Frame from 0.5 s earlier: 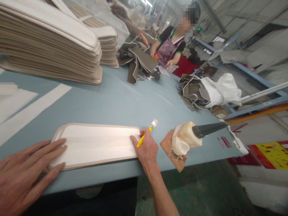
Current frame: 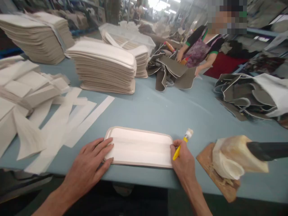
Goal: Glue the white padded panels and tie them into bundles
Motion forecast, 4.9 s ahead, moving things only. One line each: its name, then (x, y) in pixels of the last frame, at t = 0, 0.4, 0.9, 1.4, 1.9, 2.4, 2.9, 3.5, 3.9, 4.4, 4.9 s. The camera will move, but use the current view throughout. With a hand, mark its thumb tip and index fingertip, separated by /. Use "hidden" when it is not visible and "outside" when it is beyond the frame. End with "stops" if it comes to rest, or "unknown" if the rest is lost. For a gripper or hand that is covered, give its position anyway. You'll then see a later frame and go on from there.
yellow-handled glue brush: (183, 145) (183, 145) (184, 144) (183, 143) (185, 145) (182, 144) (184, 144) (191, 148) (187, 151) (188, 152) (189, 152)
left hand: (111, 159)/(114, 146) (111, 160)/(115, 145) (124, 165)/(130, 146) (131, 173)/(141, 147) (145, 181)/(150, 149) (154, 187)/(153, 150) (158, 182)/(164, 151) (171, 180)/(169, 149) (172, 179)/(171, 152) (179, 178)/(175, 151) (182, 186)/(180, 151)
right hand: (174, 146)/(174, 144) (174, 146)/(174, 144) (176, 146)/(174, 143) (176, 145)/(174, 142) (176, 146)/(174, 143) (177, 146)/(174, 143) (180, 146)/(175, 142) (186, 148)/(182, 145) (185, 152)/(179, 147) (184, 154)/(180, 148) (186, 152)/(180, 148)

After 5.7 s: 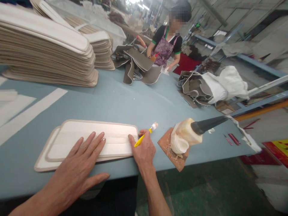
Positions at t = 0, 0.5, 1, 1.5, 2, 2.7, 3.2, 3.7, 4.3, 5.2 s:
white padded panel with beige trim: (96, 140) (96, 140) (96, 140) (95, 140) (96, 141) (95, 140) (95, 141) (94, 141) (95, 141) (101, 144)
left hand: (110, 174)/(108, 140) (107, 172)/(103, 144) (108, 171)/(104, 143) (113, 169)/(109, 144) (113, 170)/(108, 144) (112, 169)/(108, 144) (114, 167)/(109, 144) (113, 168)/(108, 144) (113, 168)/(109, 144) (111, 172)/(108, 145)
right hand: (131, 136)/(140, 133) (126, 139)/(139, 132) (133, 138)/(140, 133) (135, 139)/(140, 134) (138, 139)/(138, 135) (138, 143)/(138, 135) (135, 143)/(137, 134) (134, 142)/(137, 134) (136, 136)/(138, 133) (134, 136)/(139, 134)

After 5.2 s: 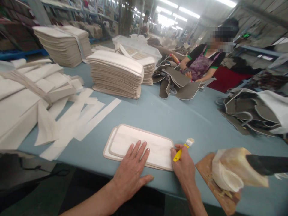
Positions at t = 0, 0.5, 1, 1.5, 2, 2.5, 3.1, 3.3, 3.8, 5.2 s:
left hand: (150, 177)/(150, 150) (154, 179)/(149, 151) (131, 164)/(124, 140) (134, 166)/(128, 141) (140, 164)/(136, 140) (152, 165)/(147, 141) (157, 170)/(150, 143) (162, 172)/(156, 145) (168, 174)/(166, 148) (177, 185)/(173, 150)
right hand: (172, 148)/(175, 147) (165, 147)/(175, 146) (168, 148)/(175, 146) (169, 148)/(175, 145) (169, 148)/(175, 145) (170, 147)/(175, 145) (172, 148)/(175, 145) (173, 148)/(175, 145) (177, 149)/(175, 145) (176, 152)/(176, 149)

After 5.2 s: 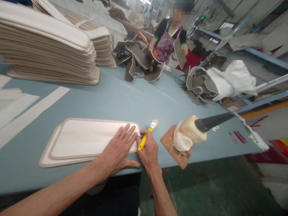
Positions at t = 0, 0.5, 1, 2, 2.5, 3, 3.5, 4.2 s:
yellow-handled glue brush: (148, 135) (148, 135) (147, 135) (146, 135) (146, 132) (147, 131) stops
white padded panel with beige trim: (97, 139) (98, 138) (101, 141) (102, 142) (101, 142) (103, 141) (100, 141) (101, 142)
left hand: (140, 166)/(137, 135) (141, 165)/(137, 135) (142, 169)/(138, 134) (138, 168)/(132, 135) (110, 171)/(97, 140) (83, 172)/(71, 144) (58, 163)/(51, 140) (68, 128)/(68, 127)

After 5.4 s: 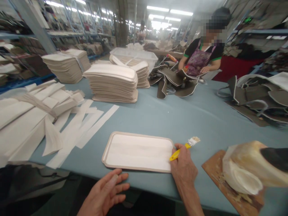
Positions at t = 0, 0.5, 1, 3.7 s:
yellow-handled glue brush: (184, 149) (183, 149) (144, 134) (189, 161)
white padded panel with beige trim: (140, 152) (138, 151) (138, 152) (107, 67)
right hand: (176, 150)/(176, 147) (176, 150)/(175, 146) (140, 136)/(138, 137) (176, 158)/(177, 155)

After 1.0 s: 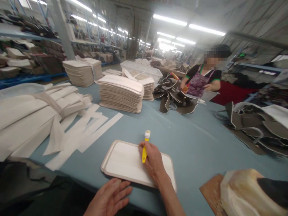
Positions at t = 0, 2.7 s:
yellow-handled glue brush: (146, 146) (188, 181)
white padded panel with beige trim: (139, 164) (122, 80)
left hand: (118, 177)/(122, 178) (116, 111)/(115, 115)
right hand: (142, 148)/(139, 148) (175, 176)/(177, 173)

